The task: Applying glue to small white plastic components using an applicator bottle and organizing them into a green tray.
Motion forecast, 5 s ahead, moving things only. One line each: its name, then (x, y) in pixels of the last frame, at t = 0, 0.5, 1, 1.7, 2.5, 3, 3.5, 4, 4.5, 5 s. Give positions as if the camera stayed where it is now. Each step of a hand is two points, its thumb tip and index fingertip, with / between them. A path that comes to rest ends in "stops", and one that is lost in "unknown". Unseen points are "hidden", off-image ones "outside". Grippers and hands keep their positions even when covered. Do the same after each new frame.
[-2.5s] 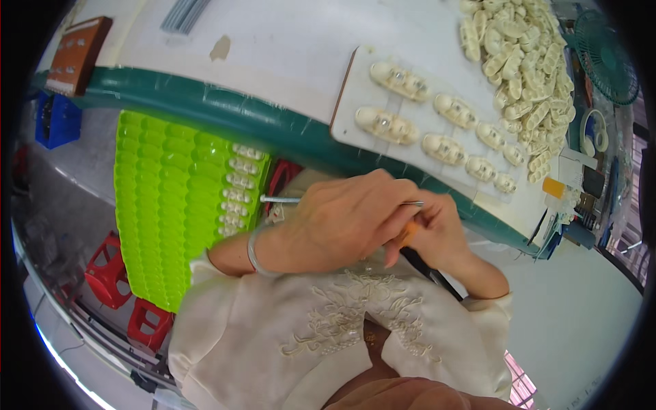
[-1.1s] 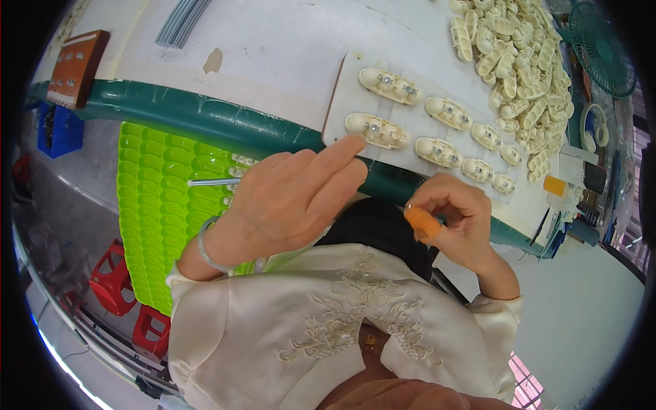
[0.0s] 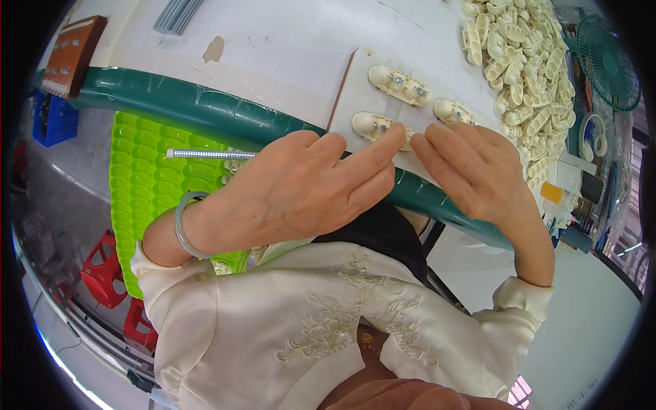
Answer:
thin silver rod of stacked magnets: (228, 155) (244, 146) (248, 144) (251, 145) (253, 145) (256, 179) (273, 192) (353, 226) (339, 212) (351, 190)
left hand: (347, 174)/(353, 170) (343, 178)/(348, 175) (347, 179)/(349, 176) (347, 178)/(352, 174) (343, 179)/(352, 172) (374, 190)/(383, 171) (382, 209)/(388, 198) (369, 238)/(375, 226) (354, 224)/(357, 214) (373, 200)/(374, 187)
right hand: (435, 162)/(434, 149) (449, 163)/(431, 138) (454, 171)/(428, 138) (438, 168)/(438, 150) (440, 154)/(445, 142) (420, 214)/(412, 182) (414, 209)/(402, 203) (395, 235)/(381, 232) (391, 232)/(387, 221) (414, 157)/(417, 142)

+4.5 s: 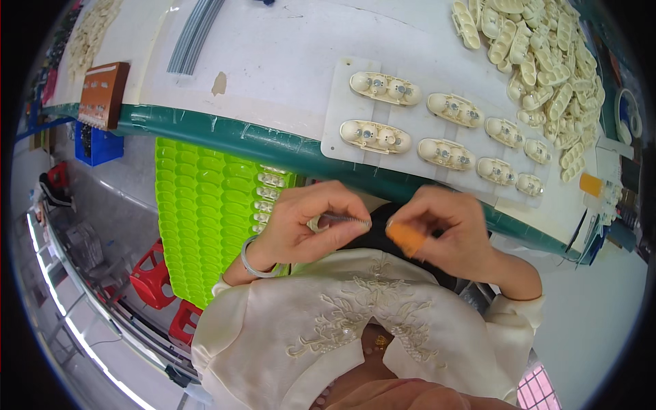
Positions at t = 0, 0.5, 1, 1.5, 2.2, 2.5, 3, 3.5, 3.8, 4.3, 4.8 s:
thin silver rod of stacked magnets: (343, 217) (353, 196) (286, 191) (272, 191) (232, 178) (240, 139) (253, 117) (332, 160) (332, 213) (370, 264) hidden
left hand: (359, 229)/(360, 219) (375, 205)/(374, 192) (380, 203)/(380, 193) (372, 180)/(368, 165) (362, 156)/(371, 136) (367, 159)/(386, 138) (361, 150)/(382, 137) (351, 147)/(363, 135) (364, 219)/(366, 207) (396, 221)/(404, 223) (403, 238)/(410, 238)
right hand: (398, 236)/(393, 225) (414, 158)/(412, 143) (425, 155)/(417, 137) (430, 162)/(425, 139) (427, 171)/(430, 152) (417, 186)/(420, 167) (417, 178)/(424, 159) (409, 165)/(414, 143) (382, 232)/(387, 216) (411, 230)/(413, 221) (417, 241)/(415, 234)

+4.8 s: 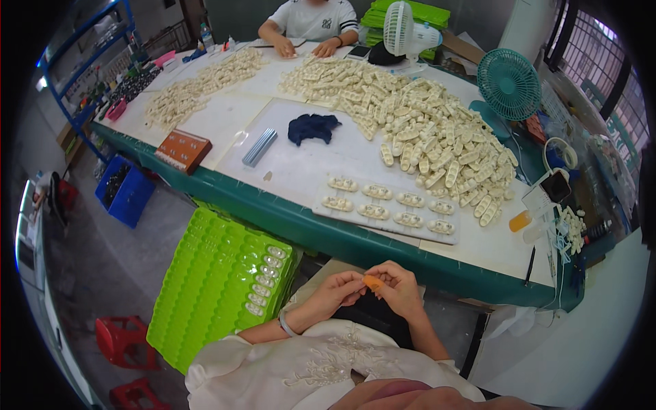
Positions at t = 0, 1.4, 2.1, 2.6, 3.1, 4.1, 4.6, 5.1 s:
thin silver rod of stacked magnets: hidden (290, 281) (349, 285) (345, 284) hidden hidden hidden hidden
left hand: (360, 281)/(366, 285) (349, 295)/(351, 288) (358, 287)/(361, 281) (359, 288)/(361, 286) (355, 289)/(360, 287) (354, 269)/(361, 276) (355, 272)/(364, 276) (343, 266)/(353, 269)
right hand: (370, 281)/(368, 276) (362, 293)/(357, 294) (374, 281)/(367, 289) (371, 284)/(368, 292) (363, 297)/(361, 298) (364, 273)/(355, 282) (361, 276)/(355, 283) (363, 297)/(359, 288)

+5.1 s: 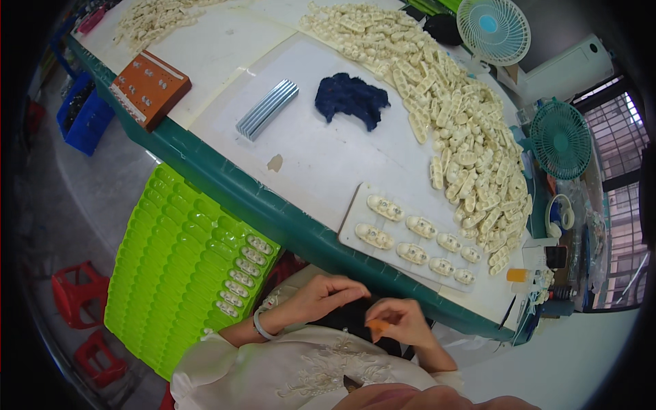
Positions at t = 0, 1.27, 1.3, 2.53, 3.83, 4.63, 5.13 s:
thin silver rod of stacked magnets: hidden (293, 264) (293, 264) hidden (300, 276) stops
left hand: (359, 297)/(366, 298) (372, 254)/(381, 239) (372, 254)/(381, 239) unknown
right hand: (372, 330)/(369, 320) (405, 254)/(400, 232) (406, 255)/(400, 232) (404, 247)/(400, 231) (401, 277)/(398, 270) (399, 276)/(395, 270) (398, 279)/(392, 279)

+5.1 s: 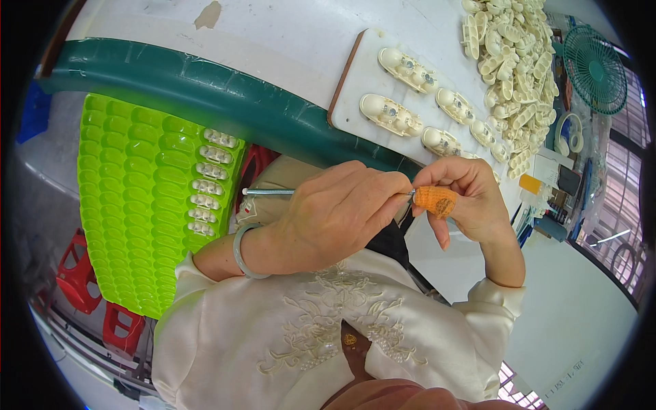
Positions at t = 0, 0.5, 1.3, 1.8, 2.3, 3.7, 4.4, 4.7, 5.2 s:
thin silver rod of stacked magnets: (281, 192) (373, 241) (268, 158) (270, 158) (266, 161) (243, 211) (218, 204) (203, 200) (178, 193)
clear glue bottle with green needle tip: hidden hidden hidden hidden hidden hidden (536, 202) (528, 197) (545, 236)
left hand: (395, 197)/(402, 186) (384, 242)/(391, 232) (377, 177)/(386, 163) (378, 183)/(391, 163) (376, 178)/(386, 164) (360, 162)/(372, 148) (348, 128)/(362, 109) (376, 148)/(398, 134) (247, 16)/outside
right hand: (422, 194)/(412, 191) (429, 198)/(434, 184) (452, 157)/(435, 123) (449, 159)/(433, 125) (447, 155)/(450, 134) (445, 155)/(451, 136) (529, 220)/(540, 229) (522, 195)/(531, 193) (546, 255)/(546, 221)

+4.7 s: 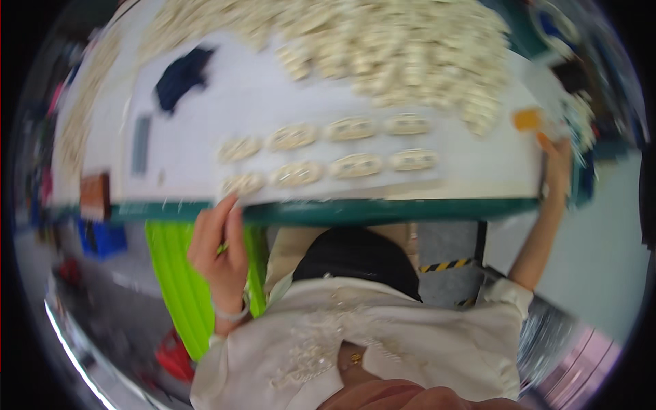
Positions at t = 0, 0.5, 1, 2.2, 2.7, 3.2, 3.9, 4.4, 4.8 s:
thin silver rod of stacked magnets: (173, 259) (160, 257) (167, 235) stops
clear glue bottle with green needle tip: (554, 130) (565, 169) (419, 163) (340, 207) (344, 206) (341, 204) (337, 204) (353, 197) (336, 198)
left hand: (230, 209)/(231, 195) (157, 183)/(152, 175) (182, 166)/(177, 158) (186, 164)/(182, 158) stops
right hand: (543, 134)/(556, 123) (578, 197)/(562, 148) (410, 170)/(424, 122) (326, 195)/(341, 175) (342, 206)/(341, 173) (332, 201)/(339, 172) (328, 200)/(337, 173) (331, 183)/(351, 163) (323, 198)/(332, 173)

